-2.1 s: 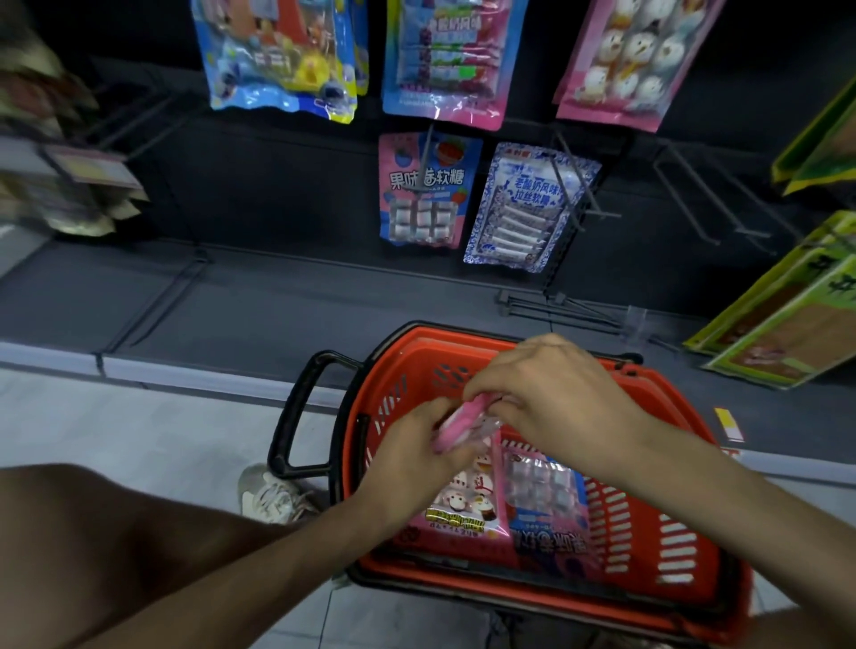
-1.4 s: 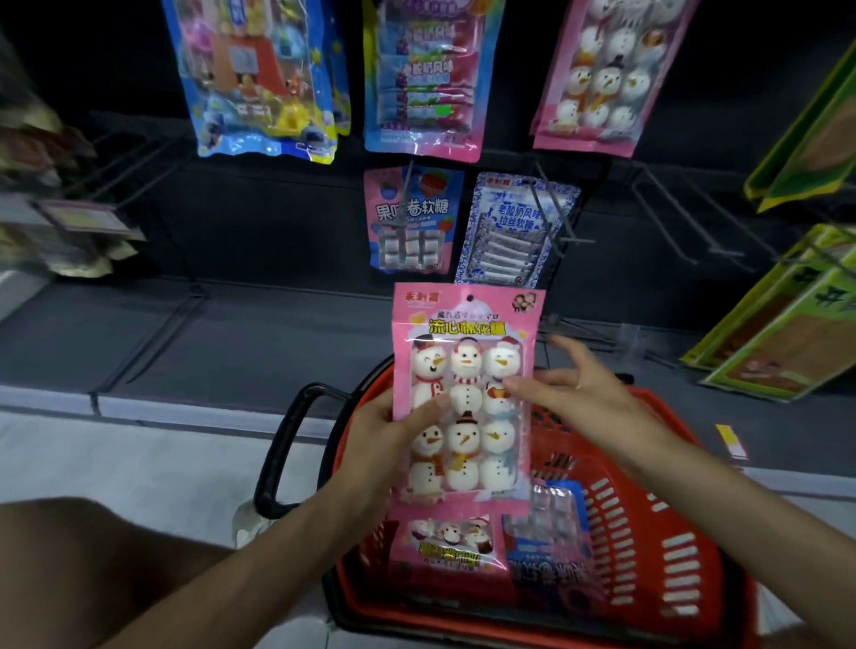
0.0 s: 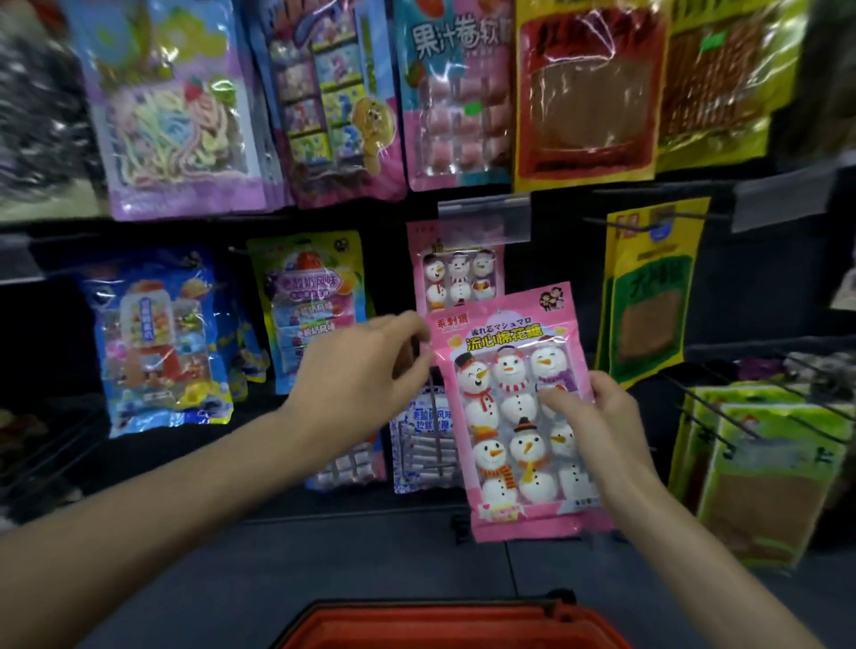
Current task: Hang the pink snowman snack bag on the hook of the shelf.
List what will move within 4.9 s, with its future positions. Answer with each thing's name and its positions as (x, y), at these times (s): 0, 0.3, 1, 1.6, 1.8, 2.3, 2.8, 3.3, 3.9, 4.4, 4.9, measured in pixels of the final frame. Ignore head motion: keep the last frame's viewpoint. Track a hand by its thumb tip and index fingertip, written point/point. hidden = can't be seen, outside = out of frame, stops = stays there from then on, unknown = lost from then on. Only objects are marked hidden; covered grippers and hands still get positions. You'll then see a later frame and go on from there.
pink snowman snack bag: (519, 412) (507, 413) (494, 375) (494, 336) (502, 336) (495, 347) (491, 344) (497, 335) (490, 308) (475, 289) (474, 283)
clear plastic price tag holder: (484, 221) (491, 220) (485, 187) (487, 187) (487, 185) (484, 188) (485, 221) stops
left hand: (433, 349)/(429, 336) (437, 262)/(454, 212) (459, 196)/(449, 197) (458, 195)/(445, 198) (457, 196)/(443, 197) (458, 194)/(444, 195) (419, 274)/(439, 239) (461, 342)/(414, 301) (433, 318)/(402, 284) (431, 286)/(406, 260) (444, 288)/(405, 269)
right hand: (541, 392)/(548, 389) (527, 387)/(536, 387) (517, 357)/(535, 346) (519, 324)/(540, 316) (528, 319)/(545, 311) (518, 319)/(533, 313) (513, 322)/(527, 320) (510, 324)/(522, 317) (477, 329)/(519, 271) (464, 301)/(494, 260) (466, 303)/(505, 282)

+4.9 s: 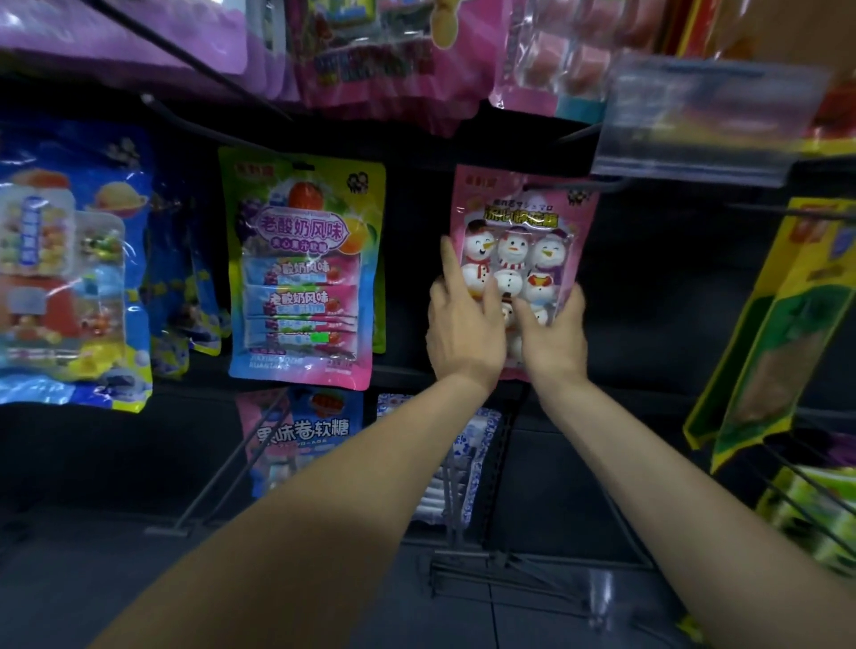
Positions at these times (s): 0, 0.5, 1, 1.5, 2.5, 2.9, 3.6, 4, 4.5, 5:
pink snowman snack bag: (515, 274) (515, 271) (513, 282) (505, 320) stops
left hand: (494, 270)/(441, 233) (489, 287)/(443, 247) (489, 315)/(432, 289) (471, 478)/(464, 394) outside outside outside outside outside outside
right hand: (515, 297)/(570, 278) (526, 304)/(554, 279) (530, 318)/(597, 288) (523, 477)/(559, 376) outside outside outside outside outside outside

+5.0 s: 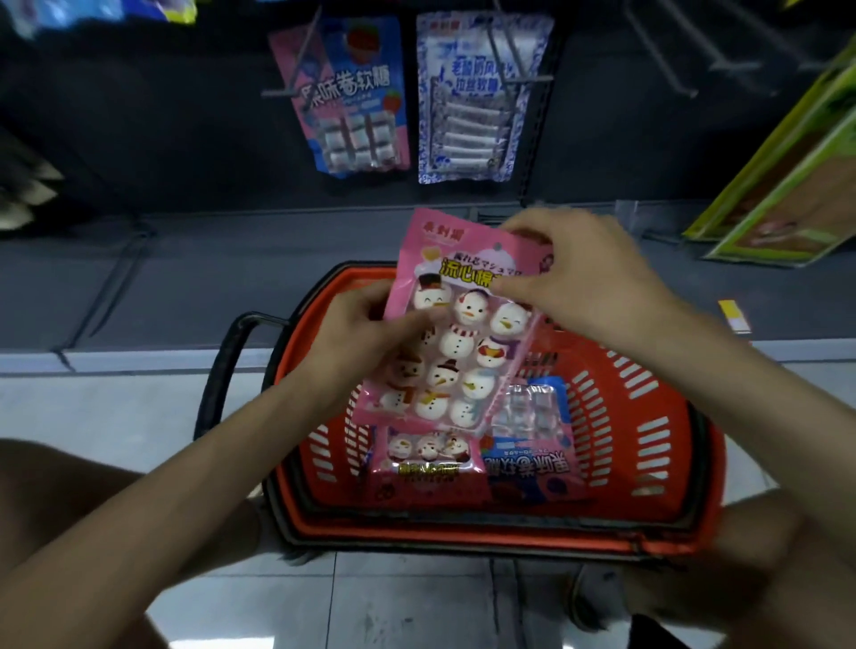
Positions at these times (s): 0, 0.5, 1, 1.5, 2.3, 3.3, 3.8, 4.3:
pink snowman snack bag: (452, 328) (453, 258) (531, 142) outside outside outside outside outside
left hand: (442, 316)/(435, 305) (407, 234)/(424, 232) (504, 213)/(497, 176) (576, 53)/(551, 0) outside unknown
right hand: (490, 288)/(493, 227) (486, 289)/(482, 274) (570, 179)/(546, 164) (668, 2)/outside outside outside outside outside

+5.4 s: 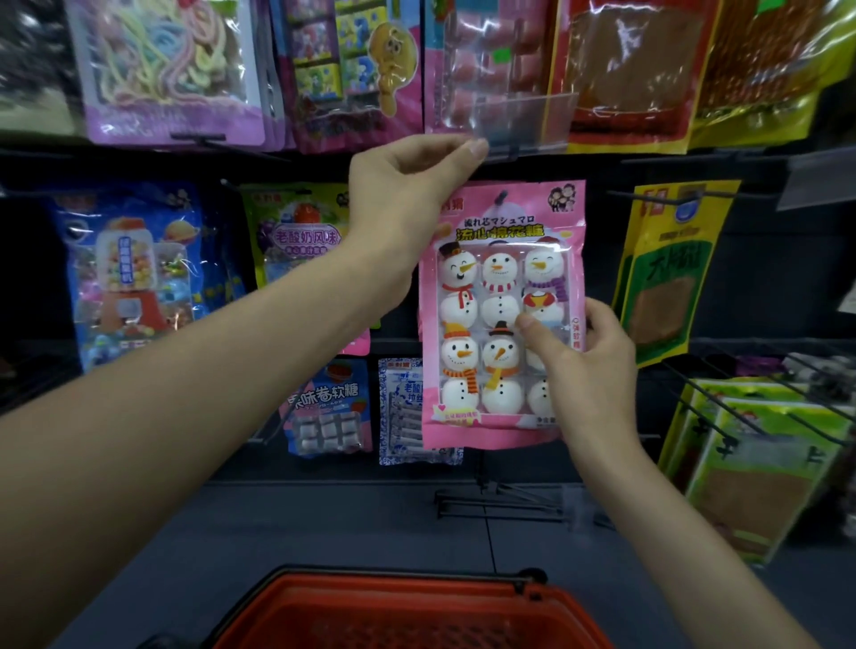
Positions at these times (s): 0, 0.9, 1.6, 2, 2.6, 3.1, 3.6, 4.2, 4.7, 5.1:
pink snowman snack bag: (502, 314) (498, 312) (480, 275) (473, 264) (472, 259) (472, 258) (469, 266) (464, 293) stops
clear plastic price tag holder: (523, 126) (516, 172) stops
left hand: (474, 153)/(470, 151) (486, 319)/(421, 249) (462, 304)/(419, 233) (456, 282)/(426, 227) (448, 262)/(412, 239) (445, 264)/(417, 247) (448, 293)/(399, 274) (320, 505)/(327, 438) outside outside
right hand: (523, 313)/(543, 303) (531, 323)/(579, 288) (490, 318)/(523, 251) (486, 282)/(513, 230) (472, 270)/(522, 246) (474, 276)/(522, 244) (487, 291)/(548, 248) (361, 507)/(391, 417) outside outside

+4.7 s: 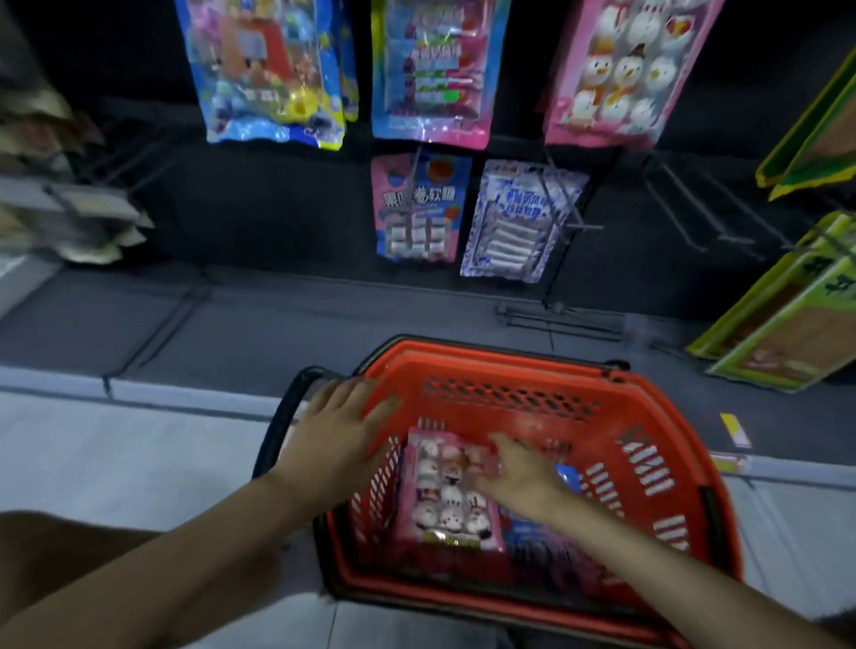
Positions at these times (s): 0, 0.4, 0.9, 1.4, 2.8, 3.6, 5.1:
pink snowman snack bag: (451, 495) (440, 488) (479, 481) (498, 476) (496, 379) (653, 225) (825, 103)
left hand: (385, 444)/(392, 401) (375, 452)/(383, 411) (377, 452)/(380, 417) (403, 444)/(398, 410) (478, 409)/(478, 400) (583, 242)/(575, 213) outside
right hand: (464, 475)/(483, 442) (438, 523)/(491, 488) (515, 510)/(513, 503) (533, 461)/(526, 453) (519, 386)/(539, 355) (655, 239)/(660, 221) (795, 119)/(809, 120)

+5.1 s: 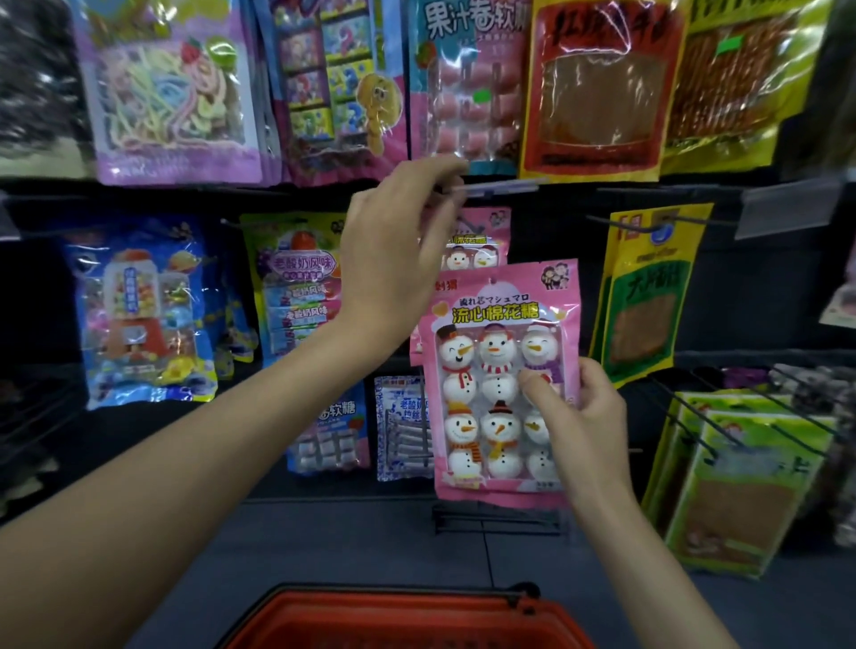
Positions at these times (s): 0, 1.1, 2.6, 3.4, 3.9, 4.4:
pink snowman snack bag: (502, 384) (491, 335) (479, 338) (480, 328) (471, 308) (462, 290)
clear plastic price tag holder: (488, 189) (494, 168) (495, 198) (493, 206) stops
left hand: (452, 190)/(455, 171) (451, 181)/(451, 185) (446, 204)/(450, 185) (445, 335)/(401, 284) (437, 323)/(398, 277) (440, 290)/(403, 253)
right hand: (527, 372)/(538, 372) (523, 314)/(548, 315) (503, 314)/(514, 319) (505, 315)/(523, 312) (472, 331)/(526, 271) (464, 295)/(507, 246)

